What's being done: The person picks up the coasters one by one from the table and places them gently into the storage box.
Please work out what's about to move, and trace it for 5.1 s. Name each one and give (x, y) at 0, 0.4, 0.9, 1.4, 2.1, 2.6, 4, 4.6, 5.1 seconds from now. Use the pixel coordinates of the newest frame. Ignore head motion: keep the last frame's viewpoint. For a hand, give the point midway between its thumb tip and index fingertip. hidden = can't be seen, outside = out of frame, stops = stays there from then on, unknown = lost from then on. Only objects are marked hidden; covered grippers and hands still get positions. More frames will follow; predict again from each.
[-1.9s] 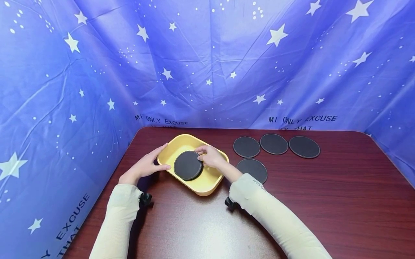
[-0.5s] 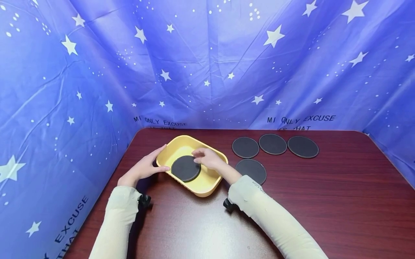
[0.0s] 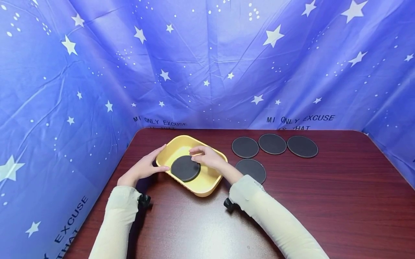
right hand: (193, 156) (195, 154) (209, 150) (242, 145) (260, 159) (262, 167) (259, 174) (261, 170) (263, 167)

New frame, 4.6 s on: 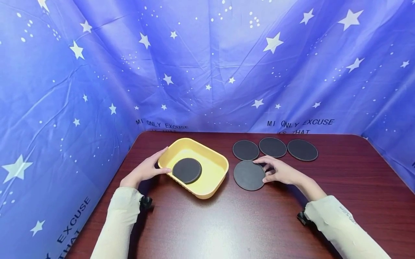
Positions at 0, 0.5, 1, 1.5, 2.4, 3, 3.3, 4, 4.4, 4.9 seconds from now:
round black coaster: (249, 176) (250, 175) (250, 175) (250, 172) (247, 161) (242, 156) (238, 155) (228, 154) (222, 154) (211, 154)
right hand: (262, 173) (263, 169) (264, 167) (265, 164) (263, 155) (258, 150) (255, 149) (244, 148) (238, 148) (227, 148)

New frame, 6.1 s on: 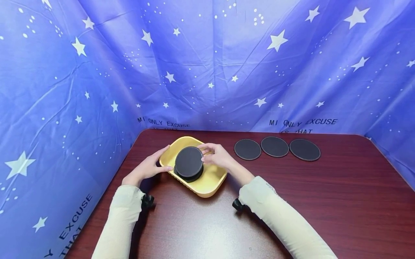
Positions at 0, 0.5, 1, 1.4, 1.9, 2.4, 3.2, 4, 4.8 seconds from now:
right hand: (202, 154) (200, 159) (202, 160) (202, 160) (201, 159) (199, 157) (198, 153) (224, 141) (274, 127)

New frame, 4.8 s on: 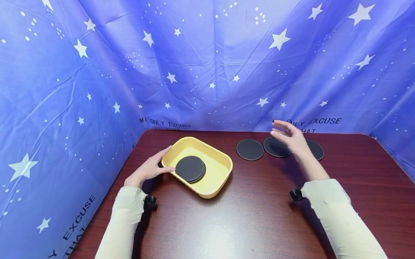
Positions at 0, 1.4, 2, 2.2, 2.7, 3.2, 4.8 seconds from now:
round black coaster: (310, 150) (310, 150) (308, 149) (307, 148) (308, 146) (312, 146) (289, 145)

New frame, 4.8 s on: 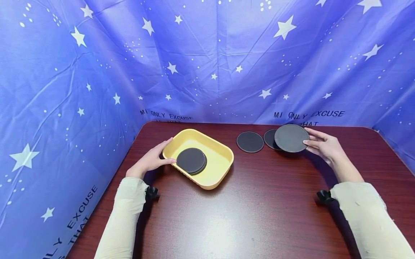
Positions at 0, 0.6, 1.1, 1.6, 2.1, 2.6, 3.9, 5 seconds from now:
round black coaster: (292, 138) (273, 138) (263, 137) (252, 137) (241, 139) (231, 140) (208, 144) (197, 149)
right hand: (309, 135) (289, 133) (278, 132) (265, 131) (256, 133) (246, 133) (221, 137) (209, 142)

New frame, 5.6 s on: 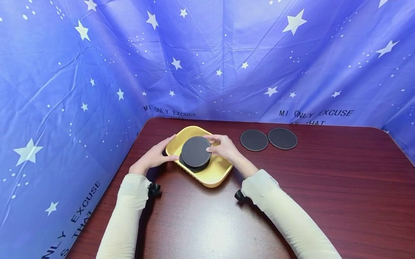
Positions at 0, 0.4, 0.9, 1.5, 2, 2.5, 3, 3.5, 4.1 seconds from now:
right hand: (208, 144) (206, 147) (207, 147) (206, 148) (207, 145) (213, 141) (229, 137) (244, 136) (260, 134)

